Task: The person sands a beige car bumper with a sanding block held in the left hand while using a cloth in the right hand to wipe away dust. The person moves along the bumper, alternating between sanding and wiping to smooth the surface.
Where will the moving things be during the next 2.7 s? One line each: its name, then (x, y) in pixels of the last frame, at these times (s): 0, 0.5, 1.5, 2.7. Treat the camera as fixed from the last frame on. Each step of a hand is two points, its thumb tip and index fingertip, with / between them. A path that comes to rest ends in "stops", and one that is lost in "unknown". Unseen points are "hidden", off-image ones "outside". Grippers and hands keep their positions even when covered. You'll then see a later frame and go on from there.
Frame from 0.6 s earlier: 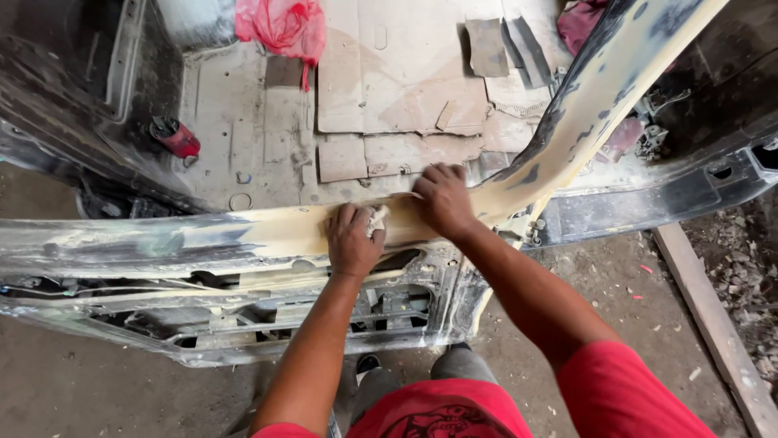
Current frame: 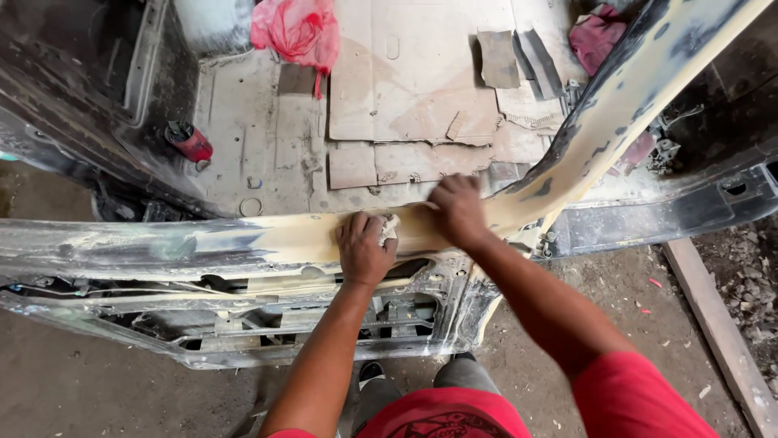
piece of sandpaper: (452, 208) (412, 224) (466, 212) (434, 219)
right hand: (422, 204)/(432, 203) (399, 208)/(409, 205) (431, 208)/(442, 206) (404, 211)/(419, 210)

